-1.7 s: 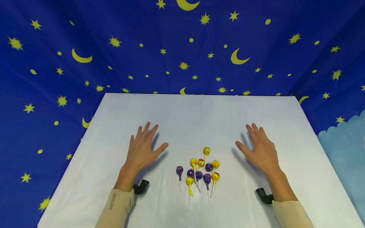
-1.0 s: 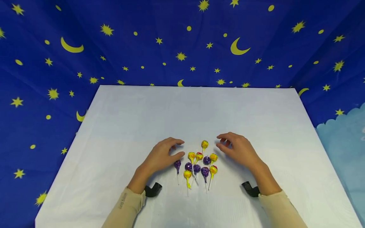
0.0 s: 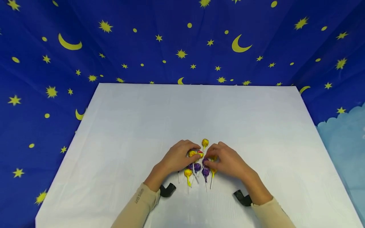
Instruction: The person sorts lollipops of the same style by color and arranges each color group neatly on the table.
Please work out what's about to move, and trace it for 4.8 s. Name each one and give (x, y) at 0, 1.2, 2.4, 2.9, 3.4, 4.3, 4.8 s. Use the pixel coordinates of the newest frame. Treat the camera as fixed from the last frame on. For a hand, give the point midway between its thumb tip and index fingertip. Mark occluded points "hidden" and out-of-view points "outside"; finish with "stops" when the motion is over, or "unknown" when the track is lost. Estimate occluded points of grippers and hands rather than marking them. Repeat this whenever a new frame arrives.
purple lollipop: (205, 161) (206, 153) (204, 123) (203, 116) (201, 111) (200, 105) (200, 103)
right hand: (203, 163) (204, 151) (201, 122) (199, 116) (198, 110) (198, 102) (198, 101)

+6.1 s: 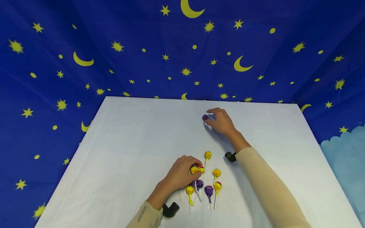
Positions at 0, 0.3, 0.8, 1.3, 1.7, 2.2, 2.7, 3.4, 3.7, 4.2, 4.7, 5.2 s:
yellow lollipop with red patch: (201, 170) (202, 170) (201, 170) (202, 170) (202, 169) (201, 169) (202, 170) (200, 167) (200, 161) (202, 152) (201, 147) (203, 142)
left hand: (201, 170) (201, 169) (201, 170) (201, 169) (201, 169) (201, 169) (201, 169) (200, 166) (200, 160) (201, 152) (200, 147) (202, 142)
right hand: (205, 117) (205, 119) (204, 126) (206, 135) (205, 142) (206, 151) (205, 157) stops

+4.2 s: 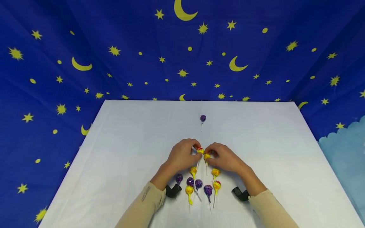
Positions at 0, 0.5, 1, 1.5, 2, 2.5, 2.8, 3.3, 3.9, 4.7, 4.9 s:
yellow lollipop with red patch: (200, 151) (199, 146) (201, 142) (202, 137) stops
left hand: (199, 151) (198, 147) (200, 142) (200, 136) (201, 134) (200, 133) (201, 131) (198, 133) (196, 142) (193, 158) (193, 163)

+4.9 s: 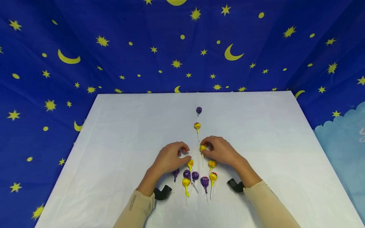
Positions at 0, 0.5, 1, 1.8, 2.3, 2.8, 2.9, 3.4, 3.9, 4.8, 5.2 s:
yellow lollipop: (203, 149) (202, 148) (203, 148) (203, 141) (204, 134) (205, 129) (204, 128) stops
left hand: (189, 155) (189, 163) stops
right hand: (200, 150) (200, 150) (200, 149) (201, 141) (201, 134) (202, 128) (202, 128) (201, 125) (201, 124) (205, 127) (205, 131)

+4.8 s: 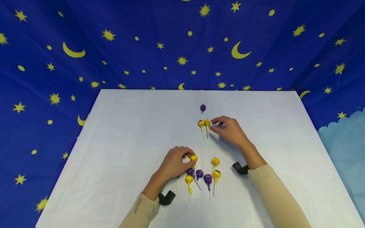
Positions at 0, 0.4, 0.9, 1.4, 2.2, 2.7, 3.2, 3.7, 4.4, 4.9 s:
yellow lollipop: (194, 159) (194, 159) (194, 160) (194, 160) (194, 160) (194, 160) (194, 160) (193, 158) (191, 142) (191, 133)
left hand: (194, 159) (194, 159) (194, 159) (194, 160) (194, 159) (194, 160) (193, 159) (193, 158) (191, 142) (190, 132)
right hand: (210, 125) (209, 129) (210, 136) (208, 149) (208, 171) (206, 182) (207, 178) stops

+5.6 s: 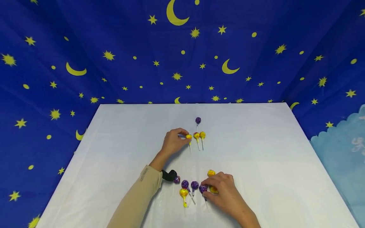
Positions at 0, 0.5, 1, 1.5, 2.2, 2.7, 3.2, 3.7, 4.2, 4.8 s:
left hand: (188, 137) (190, 135) (191, 135) (189, 136) (180, 143) (180, 160) (179, 170) (178, 181) stops

